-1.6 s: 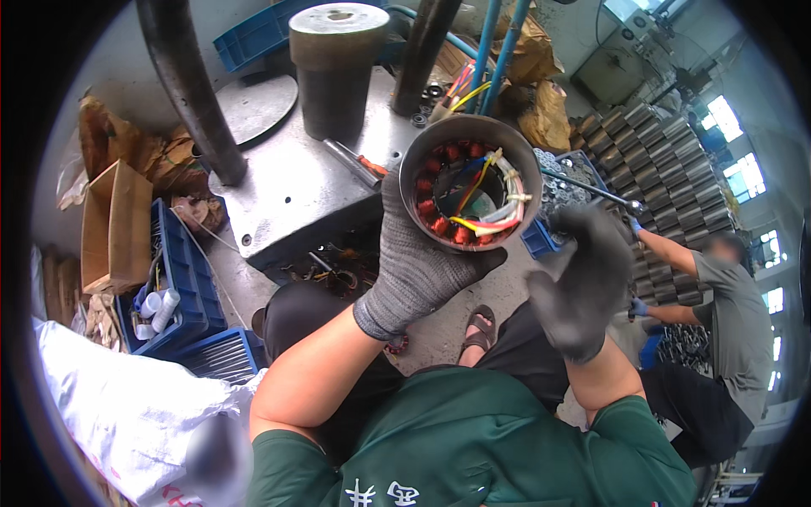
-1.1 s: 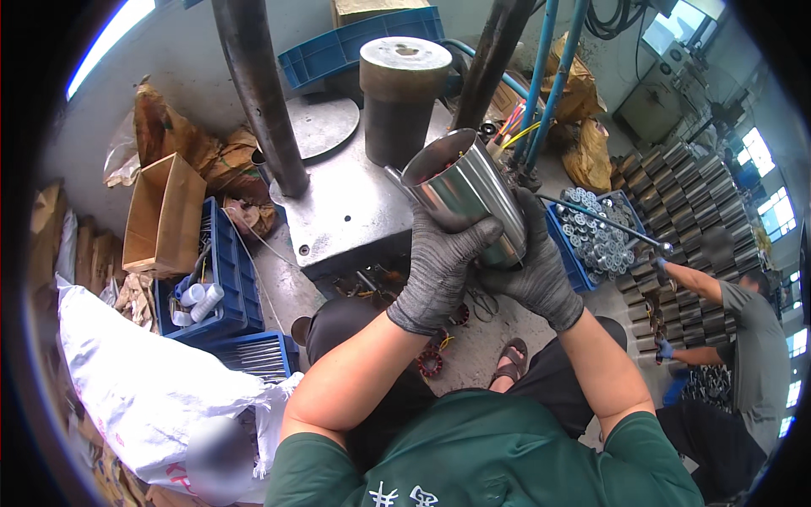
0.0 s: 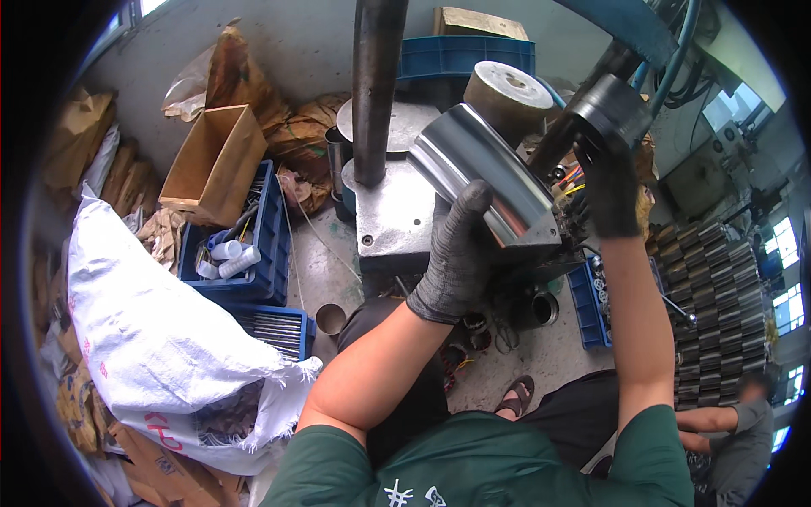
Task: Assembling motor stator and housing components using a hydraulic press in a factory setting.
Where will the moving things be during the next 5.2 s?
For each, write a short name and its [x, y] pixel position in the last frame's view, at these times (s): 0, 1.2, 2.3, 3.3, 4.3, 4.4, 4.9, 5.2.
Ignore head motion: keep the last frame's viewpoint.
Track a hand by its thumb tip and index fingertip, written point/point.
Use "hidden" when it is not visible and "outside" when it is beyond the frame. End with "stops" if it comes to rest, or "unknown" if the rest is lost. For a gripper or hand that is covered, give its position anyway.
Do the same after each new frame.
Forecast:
steel motor housing with wired stator inside: [482, 175] [582, 272] [611, 326] [584, 313] [577, 313] [572, 314] [587, 303] [583, 305]
short dark metal pressing sleeve: [611, 112] [527, 74] stops
left hand: [481, 185]/[499, 165] [575, 312]/[572, 244] [588, 396]/[605, 282] [547, 307]/[556, 285] [561, 324]/[585, 321] [563, 325]/[586, 320] [577, 302]/[593, 282] [576, 305]/[597, 291]
right hand: [611, 143]/[599, 125] [622, 286]/[637, 185] [608, 371]/[683, 320] [584, 390]/[662, 322] [606, 357]/[594, 305] [574, 369]/[588, 310] [613, 359]/[631, 294] [593, 340]/[624, 291]

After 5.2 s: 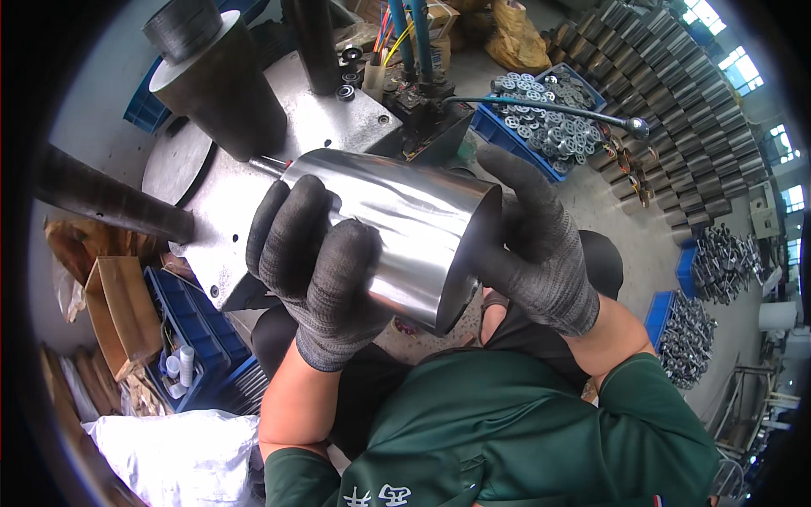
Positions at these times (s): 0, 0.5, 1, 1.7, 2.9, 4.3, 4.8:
steel motor housing with wired stator inside: [395, 234] [401, 232] [412, 232] [398, 189] [624, 225] [640, 249] [643, 244]
left hand: [385, 242]/[364, 229] [417, 238]/[345, 198] [386, 230]/[375, 206] [445, 262]/[362, 159] [407, 255]/[354, 183] [645, 278]/[632, 227] [654, 263]/[634, 222]
right hand: [466, 256]/[480, 150] [492, 232]/[497, 141] [501, 209]/[516, 148] [522, 198]/[527, 132] [640, 267]/[631, 245] [671, 273]/[649, 255] [661, 262]/[666, 246]

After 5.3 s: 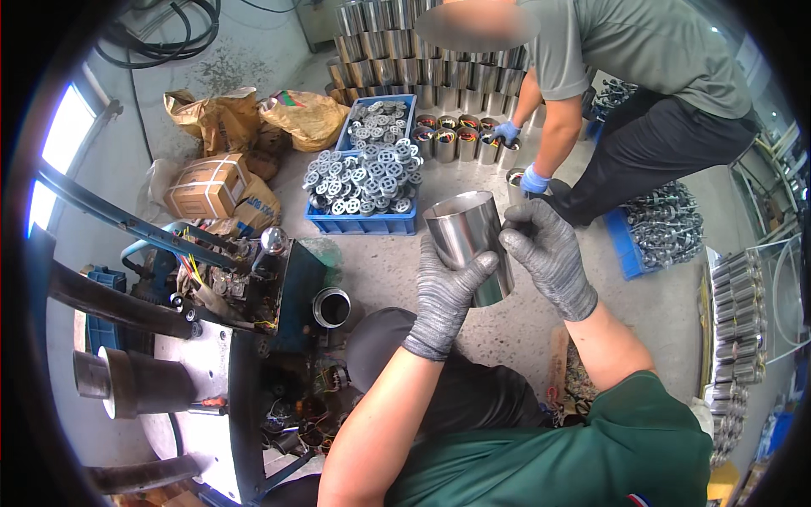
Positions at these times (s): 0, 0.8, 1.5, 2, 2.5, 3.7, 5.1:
steel motor housing with wired stator inside: [470, 246] [488, 236] [445, 247] [446, 237] [488, 238] [514, 231] [509, 301]
left hand: [496, 259]/[453, 220] [495, 260]/[442, 213] [458, 233]/[438, 218] [477, 241]/[435, 220] [473, 246]/[446, 219] [502, 268]/[440, 209] [474, 269]/[455, 220]
right hand: [501, 239]/[503, 216] [499, 252]/[503, 230] [464, 272]/[465, 247] [458, 268]/[458, 235] [488, 228]/[493, 189] [531, 216]/[502, 202] [507, 304]/[507, 306]

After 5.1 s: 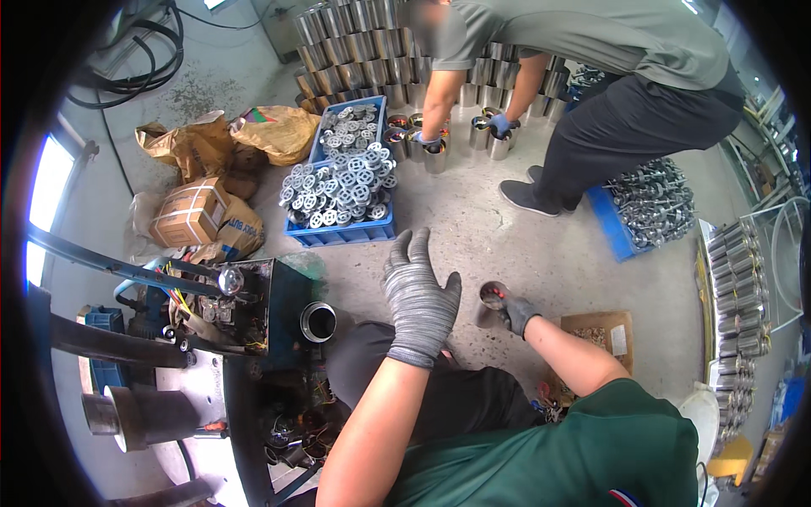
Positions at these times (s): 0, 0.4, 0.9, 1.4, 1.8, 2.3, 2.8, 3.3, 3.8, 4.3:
steel motor housing with wired stator inside: [492, 303] [502, 281] [497, 247] [507, 236] stops
copper-wound stator ring with wires: hidden hidden hidden hidden [391, 426] [391, 426] [391, 426] [391, 426] [377, 428] [244, 397]
left hand: [448, 277]/[421, 229] [457, 277]/[428, 234] [455, 271]/[426, 233] [429, 259]/[394, 225] [299, 399]/[274, 384] [381, 463]/[372, 454] [399, 455]/[392, 428] [393, 444]/[391, 430] [376, 432]/[372, 424] [226, 415]/[218, 394]
right hand: [496, 301]/[495, 303] [505, 283]/[504, 285] [503, 250]/[503, 251] [477, 316]/[477, 317] [447, 326]/[446, 326] [317, 321]/[312, 319] [333, 334]/[335, 330] [320, 351]/[315, 340] [323, 358]/[318, 353] [227, 377]/[240, 393]

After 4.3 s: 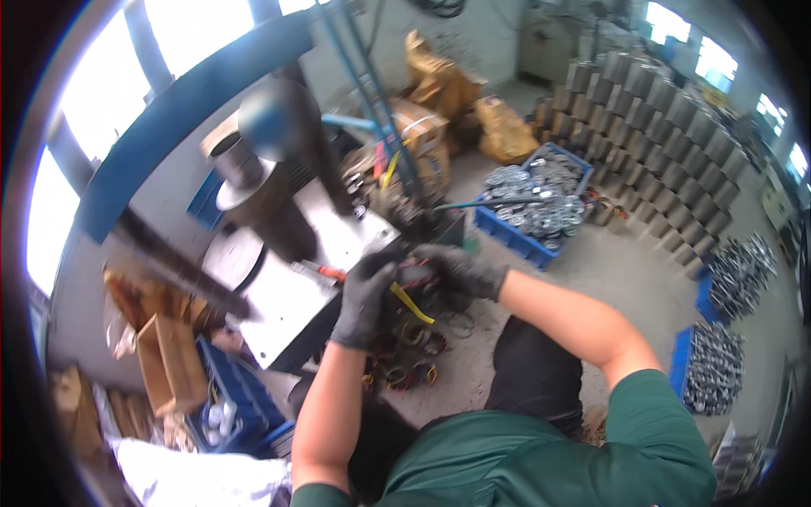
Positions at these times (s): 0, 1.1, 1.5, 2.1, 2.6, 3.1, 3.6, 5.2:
copper-wound stator ring with wires: [413, 273] [403, 257] [390, 266] [361, 271] [357, 273] [400, 256] [390, 260] [271, 209]
left hand: [394, 270]/[396, 253] [390, 271]/[391, 257] [387, 270]/[373, 253] [369, 279]/[360, 263] [368, 275]/[358, 263] [409, 283]/[372, 244] [413, 285]/[364, 241] [272, 222]/[272, 196]
right hand: [417, 248]/[406, 268] [425, 222]/[393, 241] [403, 245]/[389, 254] [364, 269]/[363, 272] [361, 271]/[360, 275] [424, 225]/[396, 236] [415, 235]/[383, 247] [375, 289]/[367, 279]

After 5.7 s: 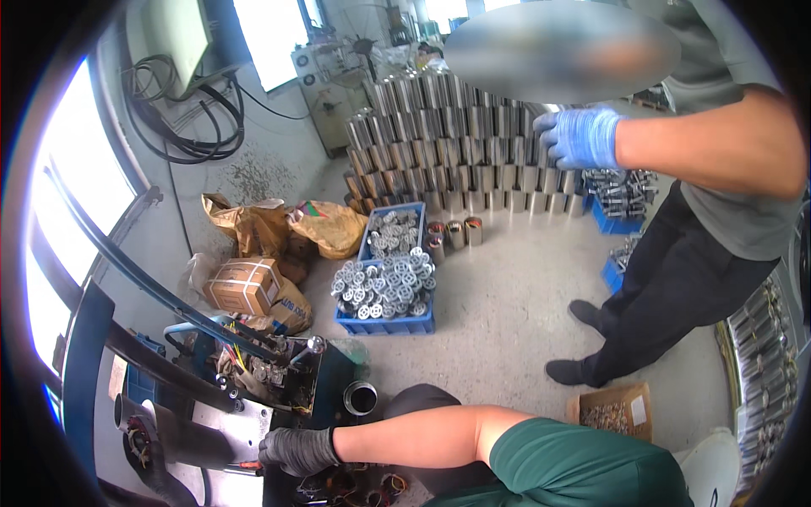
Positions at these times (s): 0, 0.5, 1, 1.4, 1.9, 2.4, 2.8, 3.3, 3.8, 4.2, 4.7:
copper-wound stator ring with wires: [139, 444] [134, 442] [109, 464] [101, 464] [98, 422] [102, 421] [105, 405] [112, 403] [107, 412] stops
left hand: [150, 444]/[130, 429] [152, 441]/[130, 430] [135, 434]/[118, 425] [106, 428]/[110, 432] [119, 388]/[110, 389] [120, 396]/[105, 398] [127, 394]/[114, 382] [123, 403]/[115, 395] [122, 434]/[106, 425] outside [310, 478]/[300, 472]
right hand: [288, 465]/[274, 463] [284, 453]/[268, 451] [299, 461]/[286, 456] [309, 469]/[295, 466] [315, 469]/[301, 464] [317, 477]/[304, 471] [325, 477]/[314, 471] [327, 475]/[317, 469] [322, 470]/[311, 463] [335, 463]/[327, 457] [332, 442]/[318, 435]

